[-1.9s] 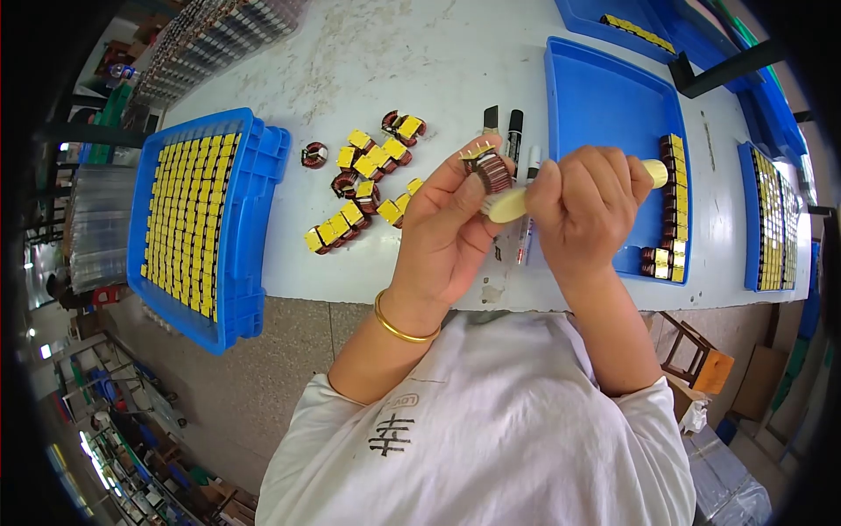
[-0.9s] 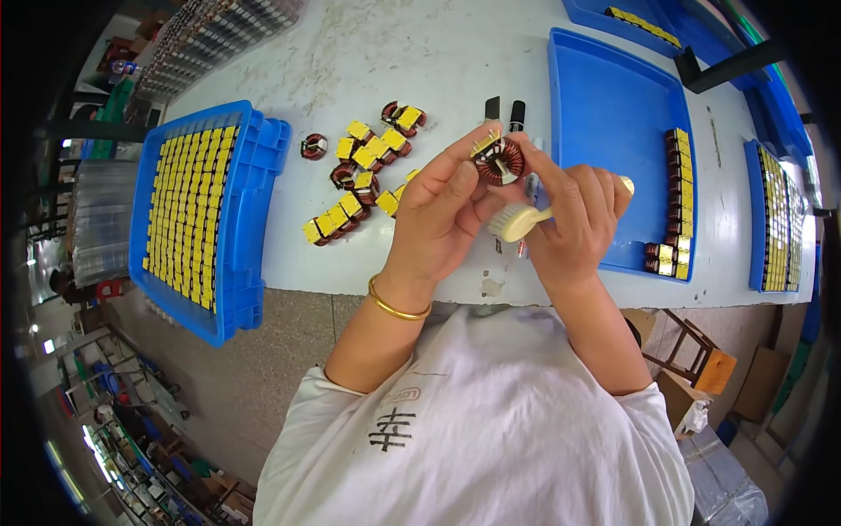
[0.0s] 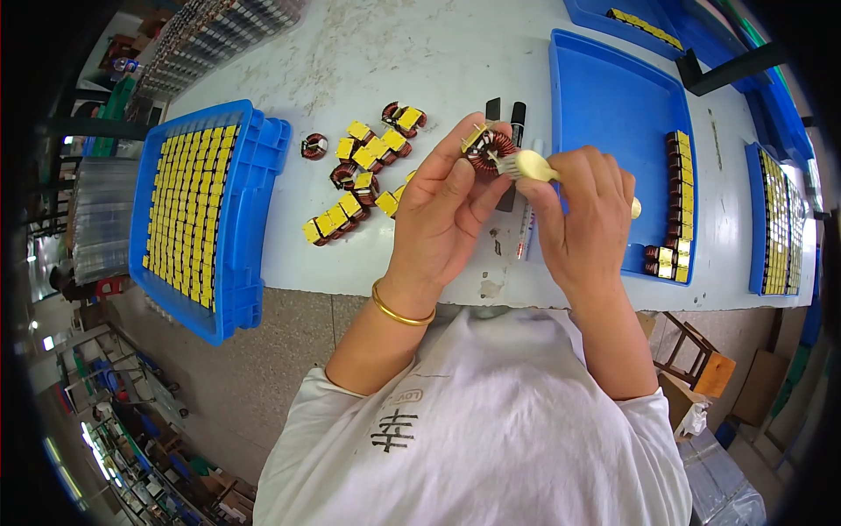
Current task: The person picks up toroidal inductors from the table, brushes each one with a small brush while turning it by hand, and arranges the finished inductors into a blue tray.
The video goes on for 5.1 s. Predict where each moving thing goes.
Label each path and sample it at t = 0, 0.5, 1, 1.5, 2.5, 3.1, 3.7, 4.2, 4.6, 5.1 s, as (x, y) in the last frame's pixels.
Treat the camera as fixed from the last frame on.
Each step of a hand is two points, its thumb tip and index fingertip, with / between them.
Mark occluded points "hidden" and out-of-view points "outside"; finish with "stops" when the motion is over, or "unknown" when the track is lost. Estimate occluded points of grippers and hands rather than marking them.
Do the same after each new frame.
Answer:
small cream brush: (574, 184) (551, 247) (554, 225) (555, 220) (552, 215) (549, 211) (562, 212) (605, 218) (692, 266) (706, 261)
copper toroidal inductor with yellow base: (489, 150) (469, 145) (451, 148) (460, 160) (480, 168) (480, 164) (480, 169) (520, 152) (651, 107) (677, 116)
left hand: (464, 161)/(477, 117) (439, 150)/(458, 112) (417, 150)/(445, 115) (419, 153)/(462, 126) (444, 161)/(483, 133) (444, 164)/(477, 134) (454, 169)/(476, 133) (516, 163)/(514, 127) (651, 102)/(654, 96) (679, 133)/(676, 115)
right hand: (510, 181)/(550, 179) (486, 263)/(516, 253) (487, 255)/(532, 232) (514, 221)/(515, 184) (503, 198)/(504, 149) (510, 197)/(503, 143) (506, 203)/(521, 161) (555, 220)/(568, 215) (674, 284)/(671, 266) (712, 274)/(680, 261)

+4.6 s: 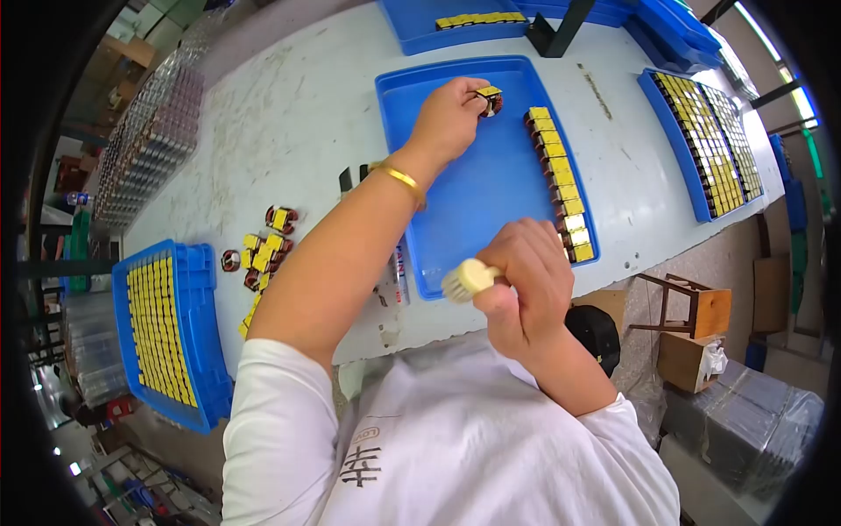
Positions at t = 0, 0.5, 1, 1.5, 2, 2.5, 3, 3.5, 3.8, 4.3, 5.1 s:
small cream brush: (499, 267) (525, 251) (410, 254) (310, 266) (366, 214) (333, 225) (380, 196) (337, 239) (346, 238) (331, 269) (338, 219)
copper toroidal inductor with yellow base: (488, 101) (528, 93) (518, 107) stops
copper toroidal inductor with yellow base: (231, 260) (231, 260) (231, 260) (304, 253) (319, 237) (334, 249) (336, 248) (345, 248) (339, 247) (329, 243) (340, 247)
left hand: (481, 98)/(487, 89) (531, 109)/(526, 92) (219, 263)/(210, 244) (267, 284)/(257, 244) (249, 277)/(266, 229) (266, 283)/(280, 239) (265, 277)/(283, 236) (293, 275)/(297, 240) (286, 275)/(293, 241) (272, 272)/(290, 237) (275, 287)/(291, 232)
right hand: (449, 303)/(488, 273) (514, 268)/(510, 259) (384, 274)/(409, 267) (288, 282)/(259, 267) (344, 216)/(355, 229) (299, 213)/(318, 232) (348, 176)/(367, 204) (302, 226)/(322, 246) (314, 224)/(332, 246) (304, 273)/(307, 263) (302, 218)/(324, 234)

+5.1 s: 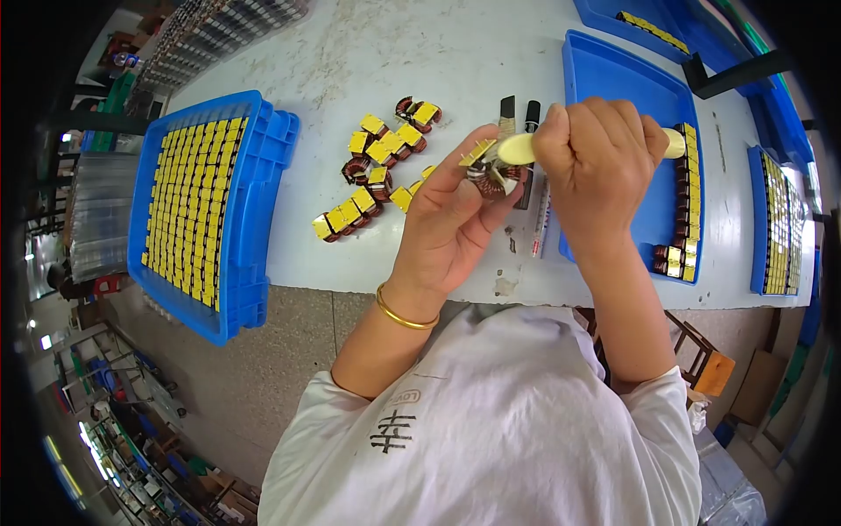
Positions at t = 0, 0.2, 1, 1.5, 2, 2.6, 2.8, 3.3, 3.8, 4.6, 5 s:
small cream brush: (591, 147) (585, 167) (595, 161) (606, 155) (608, 156) (589, 183) (607, 180) (567, 216) (565, 219) (616, 174) (562, 218)
left hand: (467, 183)/(489, 129) (457, 180)/(487, 127) (470, 179)/(489, 130) (470, 175)/(497, 141) (482, 175)/(492, 142) (475, 174)/(498, 144) (459, 170)/(479, 141) (468, 165)/(498, 137) (470, 176)/(500, 141) (465, 173)/(487, 137) (481, 168)/(505, 136)
right hand: (539, 122)/(563, 152) (528, 143)/(555, 173) (544, 130)/(562, 155) (565, 118)/(582, 148) (570, 122)/(583, 156) (543, 151)/(561, 180) (549, 162)/(583, 182) (536, 205)/(530, 160) (542, 209)/(533, 159) (536, 182)/(585, 161) (527, 199)/(524, 169)

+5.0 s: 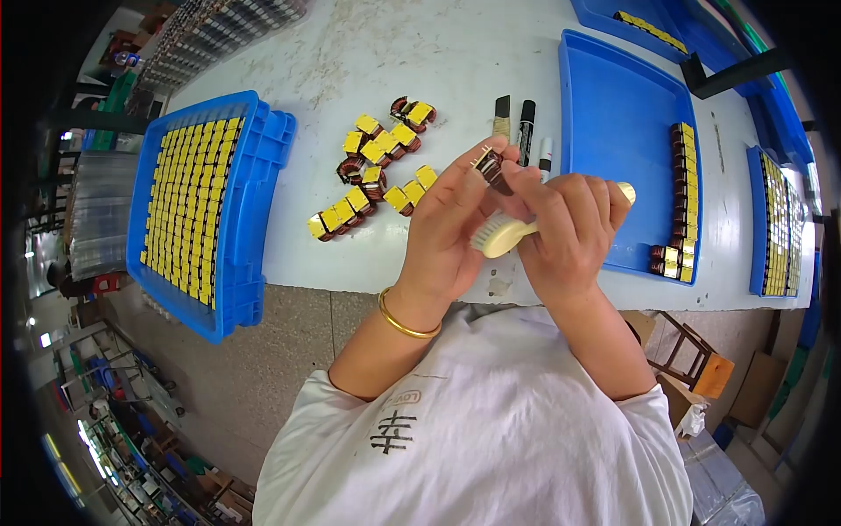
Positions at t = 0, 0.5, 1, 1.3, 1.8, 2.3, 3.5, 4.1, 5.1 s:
small cream brush: (555, 217) (558, 215) (560, 212) (575, 187) (554, 196) (571, 199) (567, 225) (562, 218) (672, 247)
copper toroidal inductor with yellow base: (494, 170) (495, 168) (496, 166) (480, 165) (478, 172) (486, 171) (500, 170) (503, 167) (636, 141)
left hand: (472, 167)/(497, 135) (465, 174)/(487, 132) (470, 174)/(490, 127) (473, 188)/(467, 126) (481, 205)/(468, 144) (449, 176)/(482, 140) (466, 171)/(500, 138) (467, 168)/(504, 146) (639, 140)/(635, 120)
right hand: (519, 198)/(515, 167) (522, 194)/(523, 157) (505, 193)/(528, 161) (509, 191)/(553, 172) (495, 200)/(526, 207) (514, 201)/(532, 165) (525, 196)/(531, 164) (544, 209)/(530, 161) (637, 205)/(670, 188)

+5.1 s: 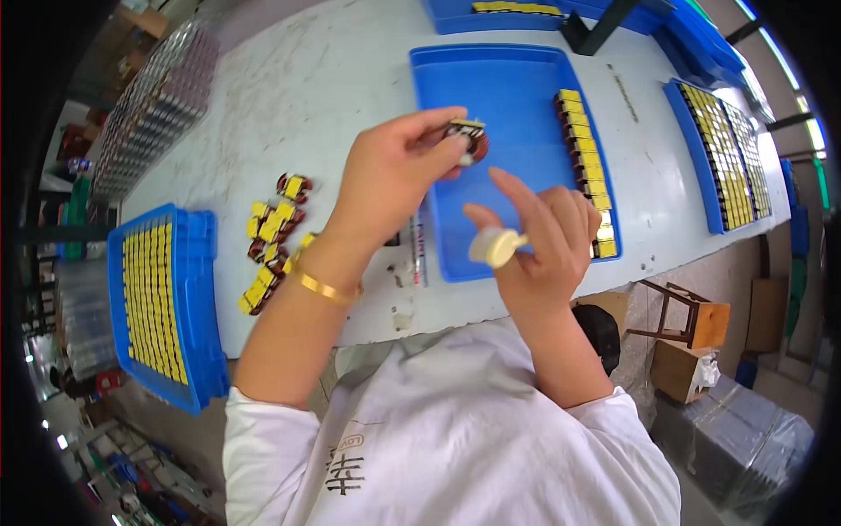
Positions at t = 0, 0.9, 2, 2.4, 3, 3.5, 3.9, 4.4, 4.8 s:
small cream brush: (528, 238) (557, 242) (344, 230) (399, 185) (379, 210) (365, 225) (398, 205) (397, 215) (384, 238)
copper toroidal inductor with yellow base: (467, 141) (559, 86) stops
copper toroidal inductor with yellow base: (297, 188) (297, 188) (339, 201) (338, 213) (336, 229) (365, 227) (355, 220) (354, 244) (350, 237)
left hand: (461, 141)/(463, 119) (473, 83)/(461, 54) (279, 245)/(301, 199) (253, 270)/(279, 224) (276, 266)/(303, 218) (331, 266)/(346, 221) (299, 255)/(318, 210) (317, 263)/(322, 225) (309, 265)/(315, 227)
right hand: (475, 210)/(498, 178) (499, 214)/(517, 191) (318, 249)/(300, 197) (367, 168)/(381, 173) (349, 188)/(368, 214) (341, 206)/(353, 233) (372, 182)/(389, 211) (353, 190)/(373, 219) (352, 205)/(372, 231)

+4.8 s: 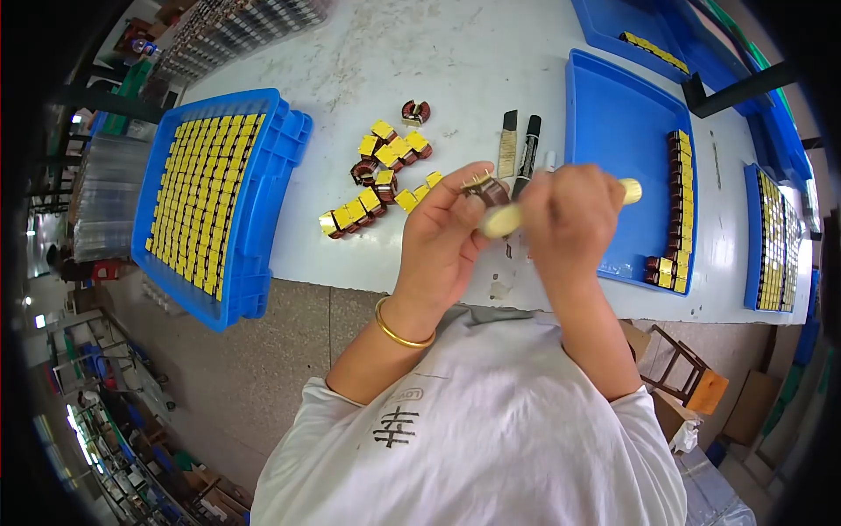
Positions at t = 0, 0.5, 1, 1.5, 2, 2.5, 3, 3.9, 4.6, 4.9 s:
small cream brush: (562, 206) (542, 225) (554, 213) (569, 210) (607, 191) (603, 206) (581, 211) (558, 233) (589, 209) (566, 227)
left hand: (472, 202)/(484, 168) (461, 192)/(479, 151) (455, 201)/(471, 153) (461, 203)/(480, 162) (455, 184)/(481, 156) (481, 198)/(491, 161) (471, 199)/(486, 167) (480, 190)/(494, 154) (461, 192)/(479, 149) (471, 190)/(489, 151)
right hand: (539, 163)/(555, 195) (484, 232)/(502, 189) (492, 224)/(533, 213) (511, 210)/(552, 209) (548, 188)/(589, 192) (545, 207)/(588, 212) (522, 224)/(563, 215) (509, 225)/(526, 202) (523, 206)/(568, 201) (522, 222)/(528, 176)

